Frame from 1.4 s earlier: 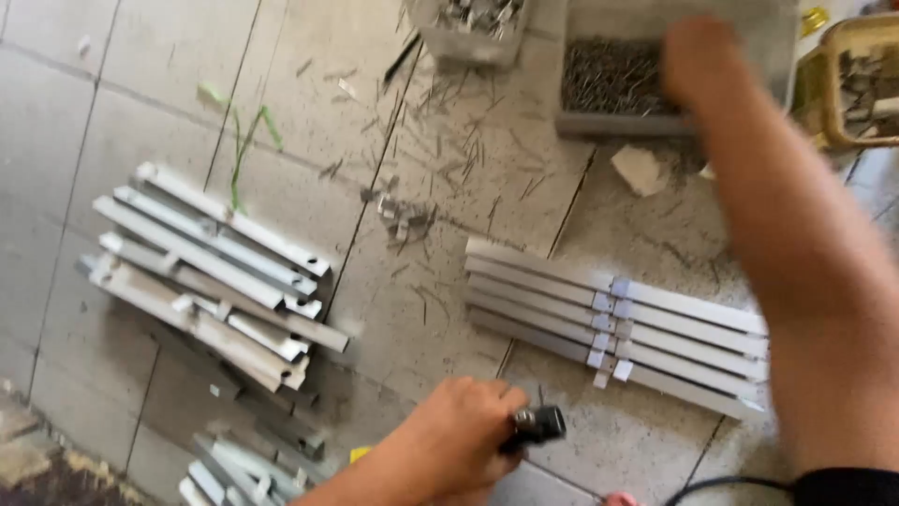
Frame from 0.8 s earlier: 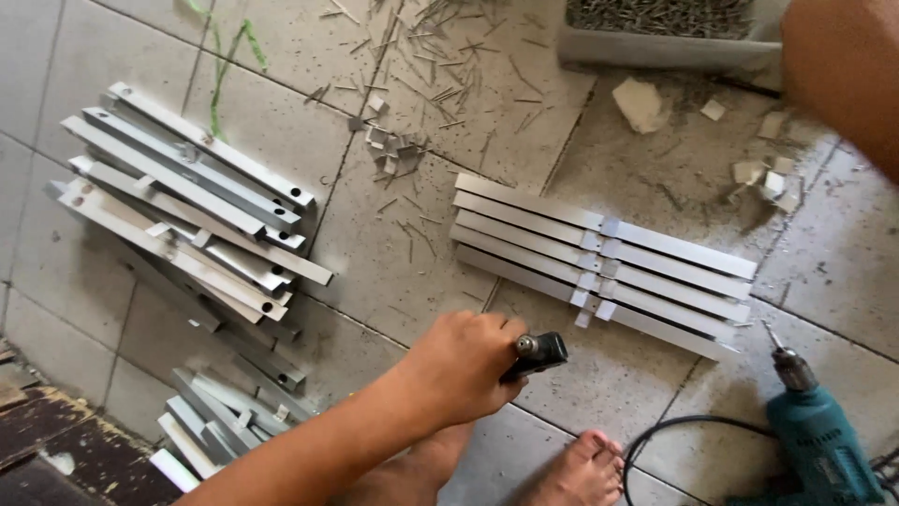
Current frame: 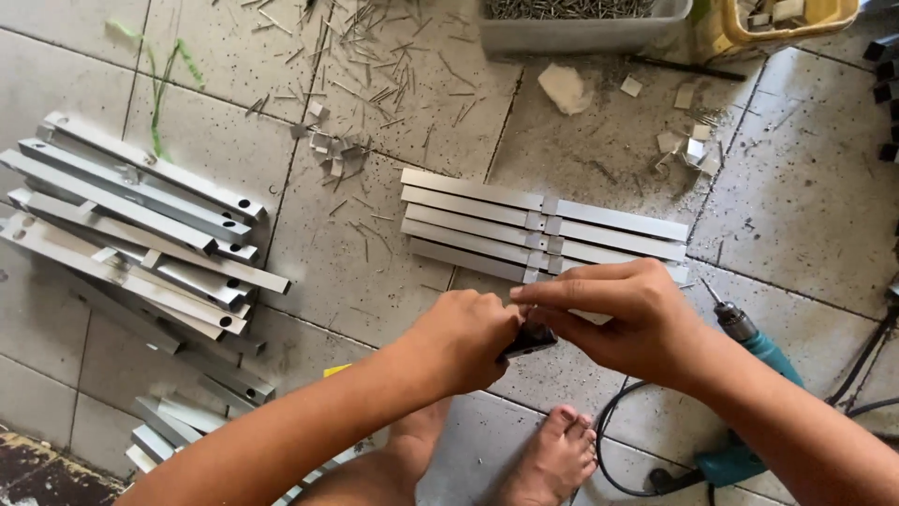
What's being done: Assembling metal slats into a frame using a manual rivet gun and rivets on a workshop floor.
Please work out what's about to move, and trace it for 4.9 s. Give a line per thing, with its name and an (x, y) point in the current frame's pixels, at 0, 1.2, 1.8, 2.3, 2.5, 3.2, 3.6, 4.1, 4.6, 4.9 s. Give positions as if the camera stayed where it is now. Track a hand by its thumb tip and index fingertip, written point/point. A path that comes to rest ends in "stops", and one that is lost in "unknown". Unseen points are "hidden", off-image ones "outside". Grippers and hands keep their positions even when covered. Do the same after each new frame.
black rivet gun with yellow handles: (520, 342) (782, 295) (615, 385) (618, 389) (610, 395) (591, 385) (587, 384) (576, 373) (576, 367) (575, 361)
aluminium slat: (520, 273) (520, 273) (536, 282) (531, 301) (531, 301) (527, 299) (523, 299) stops
silver blind rivet: (525, 309) (755, 186) (570, 302) (578, 309) (571, 314) (542, 308) (540, 306) (531, 304) hidden hidden
left hand: (494, 349)/(506, 331) (821, 368)/(735, 282) (486, 287)/(495, 278) (490, 312)/(502, 299) (541, 319)/(550, 298) (524, 302)/(522, 298) (513, 311)/(526, 307) (522, 306)/(537, 293) stops
right hand: (534, 314)/(515, 298) (588, 350)/(610, 354) (585, 447)/(591, 420) (597, 447)/(605, 419) (589, 455)/(599, 425) (572, 443)/(590, 438) (567, 441)/(586, 435) (574, 421)/(581, 429) (597, 406)/(603, 433) (590, 398)/(600, 432)

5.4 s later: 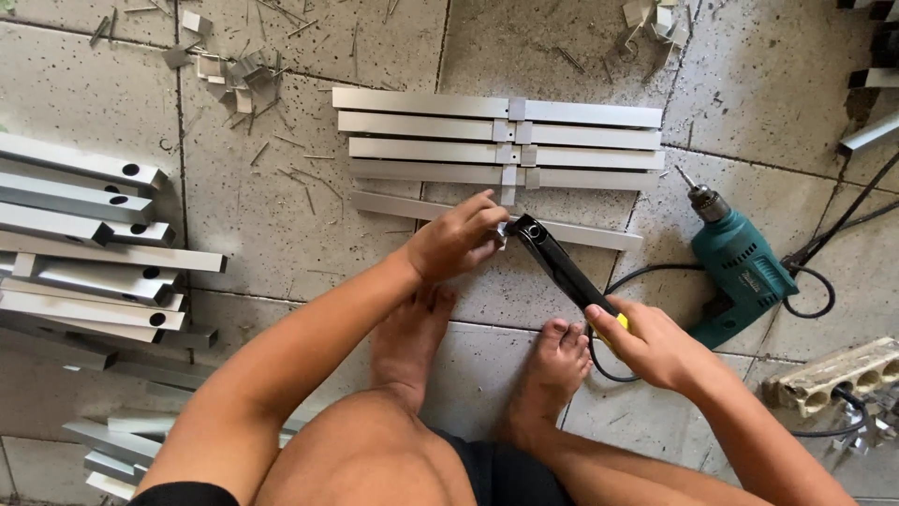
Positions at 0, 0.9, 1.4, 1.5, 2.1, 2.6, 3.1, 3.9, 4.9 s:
black rivet gun with yellow handles: (565, 273) (557, 281) (557, 276) (557, 274) (554, 271) (549, 277) (552, 280) (543, 158) (471, 265)
aluminium slat: (494, 222) (489, 218) (482, 219) (483, 215) (481, 215) (481, 213) (480, 208) (501, 264) (501, 264)
small metal angle bracket: (501, 233) (497, 227) (490, 225) (491, 220) (489, 221) (489, 221) (490, 218) hidden (495, 274)
left hand: (500, 241)/(512, 216) (525, 217)/(554, 245) (509, 214)/(548, 238) (509, 214)/(551, 242) (515, 214)/(552, 242) (506, 215)/(548, 247) (503, 211)/(546, 248) (537, 179)/(506, 88) (484, 288)/(447, 256)
right hand: (583, 310)/(600, 309) (568, 332)/(584, 321) (565, 321)/(581, 324) (577, 334)/(584, 305) (563, 324)/(577, 317) (558, 325)/(569, 320) (549, 348)/(561, 326) (611, 272)/(638, 271) unknown

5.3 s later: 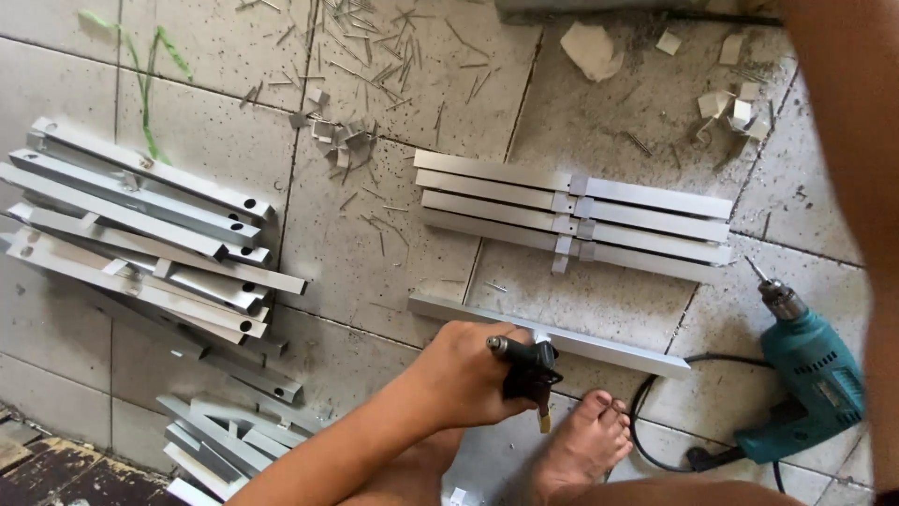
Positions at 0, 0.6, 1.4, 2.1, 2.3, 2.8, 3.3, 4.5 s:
black rivet gun with yellow handles: (531, 379) (578, 401) (708, 332) (681, 357) (673, 353) (641, 363) (630, 357) (616, 346)
aluminium slat: (567, 246) (567, 246) (567, 246) (553, 263) (558, 277) stops
small metal angle bracket: (559, 263) (559, 263) (559, 263) (559, 263) (559, 263) (565, 301) (568, 292) (566, 287)
silver blind rivet: hidden (584, 362) (615, 224) (629, 273) (622, 272) (582, 286) (572, 288) hidden
left hand: (541, 402)/(523, 360) (572, 401)/(559, 383) (738, 352)/(701, 309) (588, 279)/(592, 273) (587, 298)/(594, 296) (561, 295)/(570, 292) (560, 294)/(570, 282) (611, 298)/(628, 318)

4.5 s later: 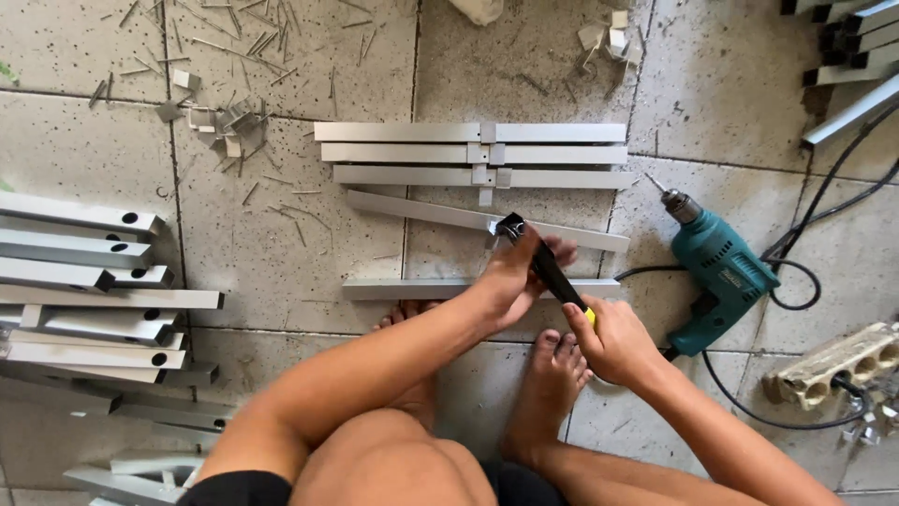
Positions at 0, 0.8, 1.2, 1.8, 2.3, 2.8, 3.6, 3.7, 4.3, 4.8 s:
black rivet gun with yellow handles: (551, 274) (558, 280) (555, 273) (554, 273) (552, 279) (582, 256) (388, 301) (385, 300) (436, 325) (500, 328)
aluminium slat: (486, 222) (484, 220) (484, 221) (487, 222) (486, 225) (495, 255) stops
small metal angle bracket: (493, 229) (491, 224) (491, 224) (493, 227) (492, 230) (496, 242) (502, 261) stops
left hand: (536, 228)/(555, 246) (511, 226)/(544, 246) (514, 221)/(550, 249) (517, 218)/(553, 248) (520, 224)/(550, 251) (580, 278)/(553, 217) (397, 308)/(353, 273) (397, 310)/(353, 272) (454, 340)/(402, 319) (518, 355)/(503, 305)
right hand: (563, 310)/(579, 325) (610, 359)/(629, 357) (571, 326)/(570, 310) (560, 325)/(572, 318) (555, 329)/(562, 308) (638, 338)/(668, 338) outside outside (492, 364)/(493, 348) (601, 10)/outside

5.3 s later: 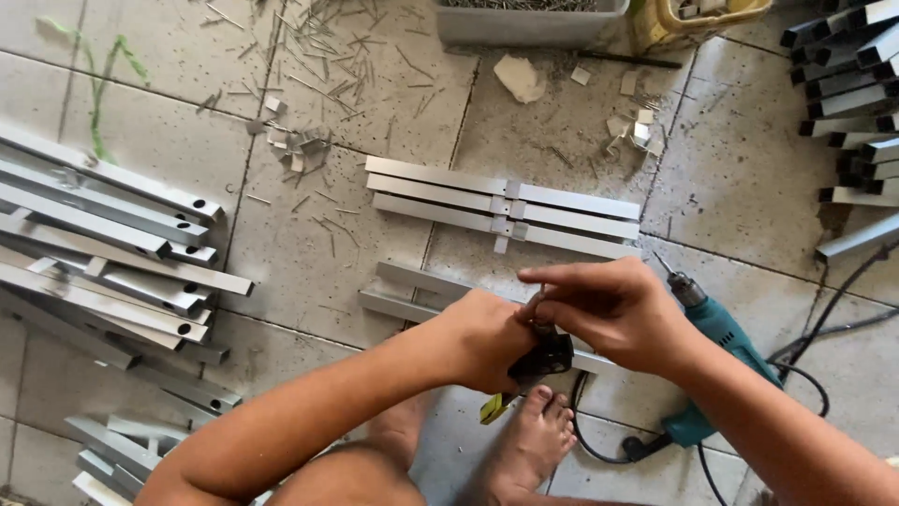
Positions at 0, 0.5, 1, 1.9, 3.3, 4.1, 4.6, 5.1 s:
black rivet gun with yellow handles: (531, 365) (538, 375) (545, 340) (611, 333) (606, 342) (567, 306) (561, 290) (554, 291)
aluminium slat: (504, 226) (504, 226) (504, 226) (503, 235) (512, 245) (506, 243) (504, 243) (497, 239)
silver blind rivet: (539, 295) (550, 305) (528, 260) (557, 253) (557, 268) (512, 245) hidden hidden
left hand: (517, 381)/(508, 353) (517, 391)/(524, 348) (547, 361)/(542, 328) (451, 232)/(473, 232) (511, 288)/(508, 278) (508, 252)/(503, 248) (506, 255)/(503, 246) (535, 226)/(550, 256)
right hand: (537, 317)/(518, 277) (557, 318)/(544, 276) (562, 365)/(548, 276) (593, 405)/(601, 363) (598, 414)/(600, 390) (597, 344)/(590, 374) (588, 321)/(594, 346) (565, 327)/(579, 338)

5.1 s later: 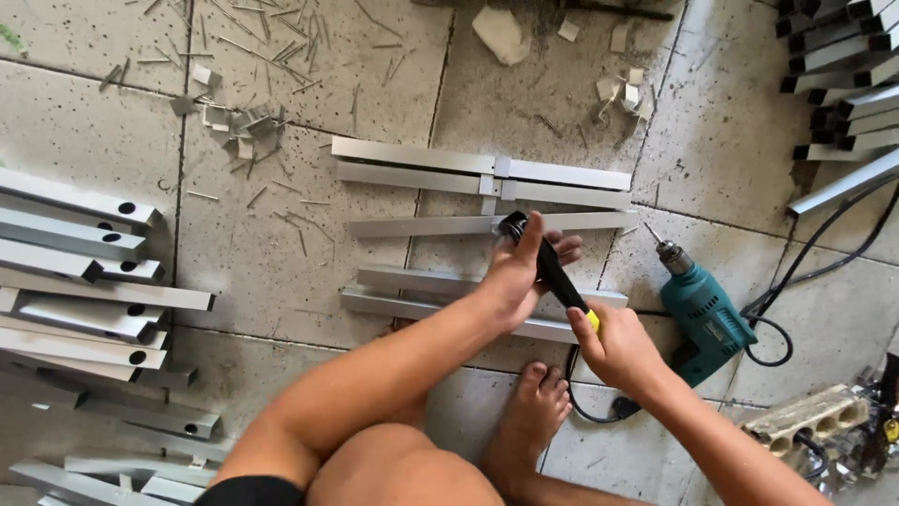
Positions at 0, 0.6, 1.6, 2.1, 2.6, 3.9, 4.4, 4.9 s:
black rivet gun with yellow handles: (553, 275) (556, 285) (559, 277) (570, 270) (431, 166) (519, 353) (536, 371) (537, 371)
left hand: (536, 212)/(547, 238) (509, 212)/(548, 243) (510, 217)/(541, 241) (577, 251)/(584, 246) (435, 168)/(405, 120) (514, 390)/(518, 343) (521, 394)/(514, 359) (522, 389)/(519, 353)
right hand: (566, 312)/(576, 318) (566, 343)/(581, 324) (603, 350)/(588, 297) (571, 328)/(583, 320) (536, 30)/(540, 51) outside/(594, 11) (595, 350)/(588, 357) (578, 340)/(556, 337)

